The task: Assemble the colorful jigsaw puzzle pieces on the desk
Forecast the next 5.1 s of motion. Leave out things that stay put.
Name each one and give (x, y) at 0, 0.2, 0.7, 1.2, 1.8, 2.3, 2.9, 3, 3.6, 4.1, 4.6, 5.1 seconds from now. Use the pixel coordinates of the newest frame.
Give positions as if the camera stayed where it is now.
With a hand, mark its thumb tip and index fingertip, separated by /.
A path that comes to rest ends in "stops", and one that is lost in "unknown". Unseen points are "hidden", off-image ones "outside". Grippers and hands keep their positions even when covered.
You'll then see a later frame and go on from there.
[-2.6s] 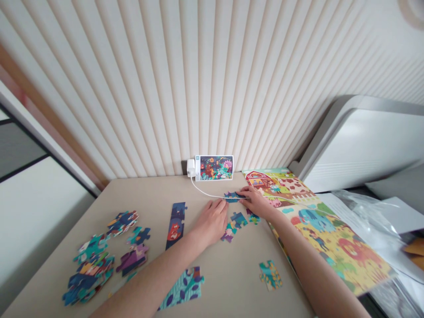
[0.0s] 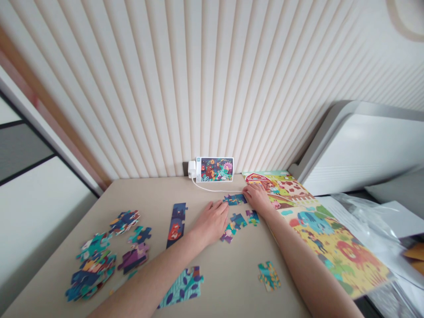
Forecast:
left hand: (228, 217)/(232, 209) (228, 217)/(231, 212) (227, 220)/(231, 215) (228, 222)/(231, 216) (226, 221)/(229, 218) unknown
right hand: (245, 191)/(244, 192) (245, 192)/(243, 193) (244, 203)/(240, 195) (243, 205)/(244, 199) (242, 205)/(243, 198) (243, 204)/(242, 198) (243, 204)/(242, 198) (243, 204)/(241, 198) (247, 202)/(246, 198) (246, 201)/(244, 197) (244, 200)/(241, 196) (240, 206)/(239, 198)

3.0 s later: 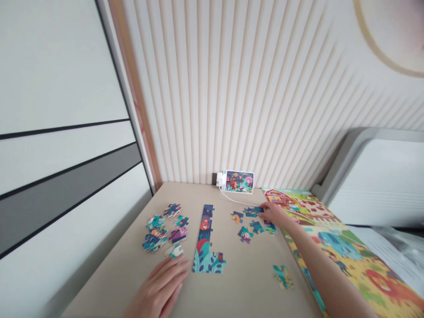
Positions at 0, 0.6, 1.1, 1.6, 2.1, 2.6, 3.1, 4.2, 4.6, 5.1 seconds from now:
left hand: (178, 285)/(193, 270) (198, 276)/(215, 270) (234, 256)/(242, 254) (252, 224)/(255, 218) stops

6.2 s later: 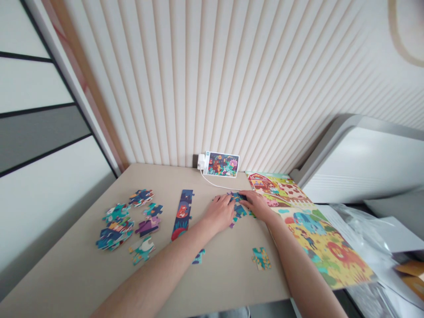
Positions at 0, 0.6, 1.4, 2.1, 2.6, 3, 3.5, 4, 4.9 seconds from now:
right hand: (241, 201)/(238, 195) (242, 201)/(236, 196) (243, 199)/(238, 195) (242, 200)/(237, 194) (238, 199)/(236, 196) (239, 199)/(236, 197) (242, 205)/(238, 204) (241, 200)/(241, 193) (241, 199)/(240, 193)

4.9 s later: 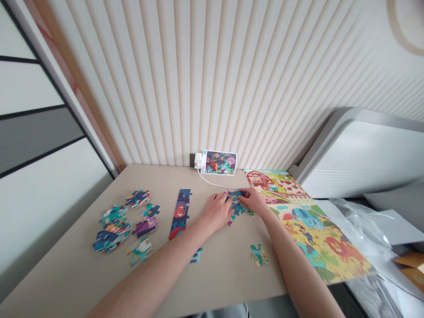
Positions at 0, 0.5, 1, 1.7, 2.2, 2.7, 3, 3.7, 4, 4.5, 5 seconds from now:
blue patterned puzzle piece: (233, 195) (232, 196) (232, 199) (231, 199) (232, 200) (231, 199) (231, 199) (233, 200) (233, 200) (223, 195) (223, 195)
left hand: (231, 208)/(235, 200) (232, 209)/(237, 200) (233, 209)/(238, 200) (233, 209)/(236, 199) (233, 210)/(236, 199) (234, 211)/(236, 199) (234, 211)/(236, 199) (233, 210)/(236, 200) (233, 210)/(236, 200) (230, 206)/(231, 200) (228, 227)/(229, 214)
right hand: (239, 197)/(238, 191) (237, 192)/(240, 194) (236, 194)/(240, 193) (241, 201)/(241, 193) (243, 200)/(241, 192) (244, 200)/(241, 192) (244, 201)/(241, 192) (244, 196)/(242, 192) (252, 189)/(250, 184) (245, 196)/(243, 191) (248, 192)/(245, 192)

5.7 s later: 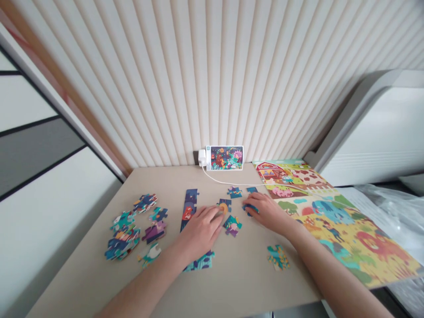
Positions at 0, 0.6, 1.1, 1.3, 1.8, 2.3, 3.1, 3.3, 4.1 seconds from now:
navy puzzle piece: (147, 200) (147, 200) (147, 200) (147, 200) (143, 201) (133, 193) (157, 177) (157, 184) (157, 184)
red-brown puzzle piece: hidden hidden hidden hidden hidden (145, 202) (145, 202) (145, 202) (137, 191)
left hand: (221, 226)/(229, 216) (218, 228)/(227, 218) (150, 256)/(161, 240) (124, 244)/(131, 226) (148, 207)/(145, 198) (136, 199)/(134, 190) (159, 181)/(158, 175) (155, 185)/(154, 179) (140, 196)/(140, 185)
right hand: (248, 207)/(243, 206) (239, 209)/(234, 201) (253, 204)/(249, 197) stops

